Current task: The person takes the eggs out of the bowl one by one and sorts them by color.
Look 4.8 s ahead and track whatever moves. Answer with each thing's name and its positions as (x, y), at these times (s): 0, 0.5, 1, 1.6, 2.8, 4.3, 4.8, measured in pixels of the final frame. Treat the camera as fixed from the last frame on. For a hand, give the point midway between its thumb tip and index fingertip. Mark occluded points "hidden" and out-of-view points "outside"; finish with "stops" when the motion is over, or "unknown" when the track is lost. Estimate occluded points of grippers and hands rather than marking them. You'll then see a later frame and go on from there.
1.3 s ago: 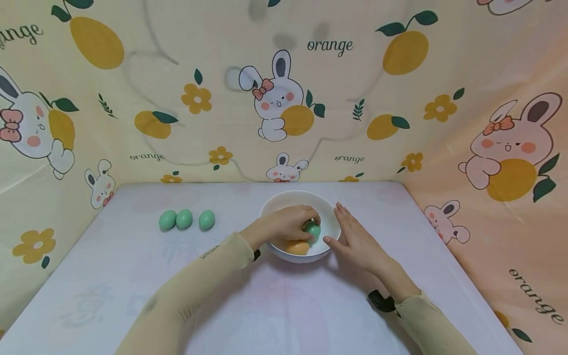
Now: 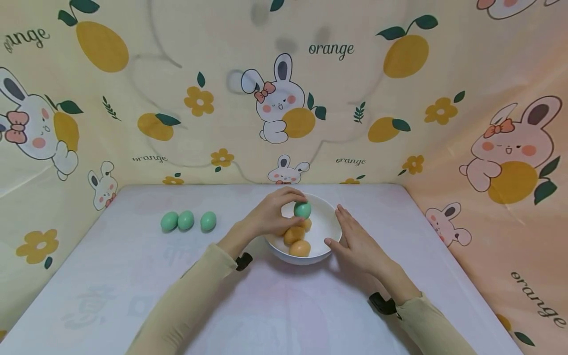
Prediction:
green egg: (303, 210) (281, 201) (259, 199) (237, 207) (224, 220) stops
left hand: (310, 212) (288, 202) (267, 201) (247, 208) (234, 220) (243, 210) (265, 208)

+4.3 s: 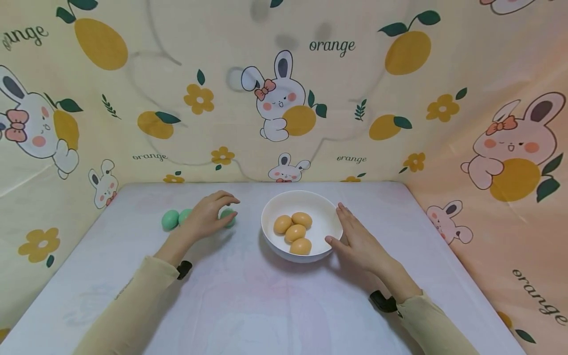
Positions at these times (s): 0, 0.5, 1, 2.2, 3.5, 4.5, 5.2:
orange egg: (296, 234) (296, 234) (296, 234) (298, 232) (298, 221) (262, 211) (225, 219)
left hand: (243, 208) (266, 206) (295, 216) (305, 237) (307, 225) (269, 213) (232, 221)

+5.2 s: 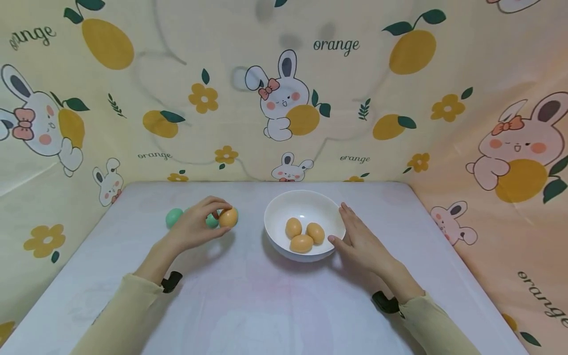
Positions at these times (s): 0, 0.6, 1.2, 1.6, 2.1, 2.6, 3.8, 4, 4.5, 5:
orange egg: (228, 218) (192, 234) (161, 249) stops
left hand: (235, 220) (200, 236) (171, 251) (168, 252) (169, 252) (175, 235) (266, 210) (279, 210) (300, 218) (304, 224)

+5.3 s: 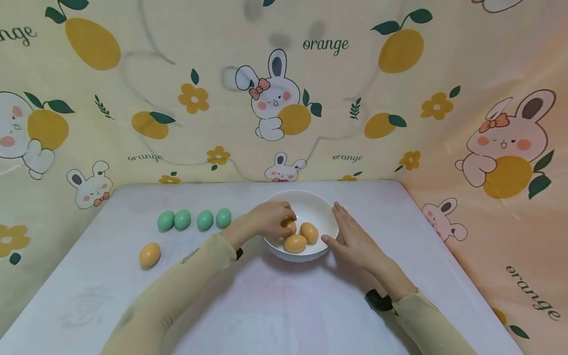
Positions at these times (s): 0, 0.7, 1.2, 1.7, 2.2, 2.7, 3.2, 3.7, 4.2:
orange egg: (288, 228) (287, 227) (289, 219) (284, 210) (268, 208) (246, 215) (221, 227) (198, 242) (180, 250)
left hand: (299, 226) (298, 227) (298, 220) (292, 213) (276, 210) (255, 216) (232, 229) (209, 242) (190, 250)

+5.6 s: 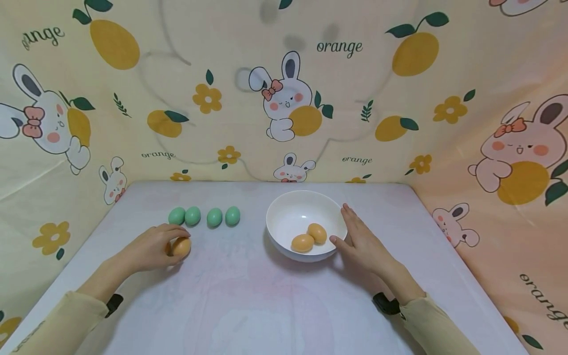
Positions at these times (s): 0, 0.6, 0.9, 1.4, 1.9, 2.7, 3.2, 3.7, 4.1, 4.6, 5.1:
orange egg: (303, 244) (303, 244) (303, 244) (303, 244) (303, 244) (303, 244) (303, 243) (304, 244) (305, 241) (305, 233) (295, 218)
left hand: (191, 248) (206, 233) (223, 228) (255, 221) (287, 217) (312, 235) (315, 242) (314, 243) (314, 240) (313, 232) (302, 218)

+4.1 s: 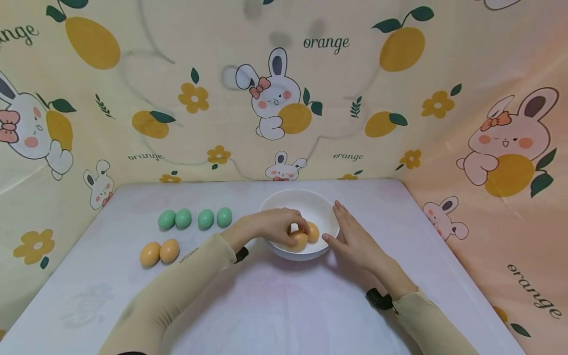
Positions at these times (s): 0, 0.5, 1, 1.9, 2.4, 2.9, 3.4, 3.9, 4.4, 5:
orange egg: (297, 240) (297, 232) (286, 217) (246, 209) (217, 220) (202, 236) (199, 245) (195, 249) (187, 248) (188, 248)
left hand: (306, 239) (305, 230) (293, 218) (252, 209) (226, 219) (213, 235) (211, 245) (204, 247) (196, 247) (196, 246)

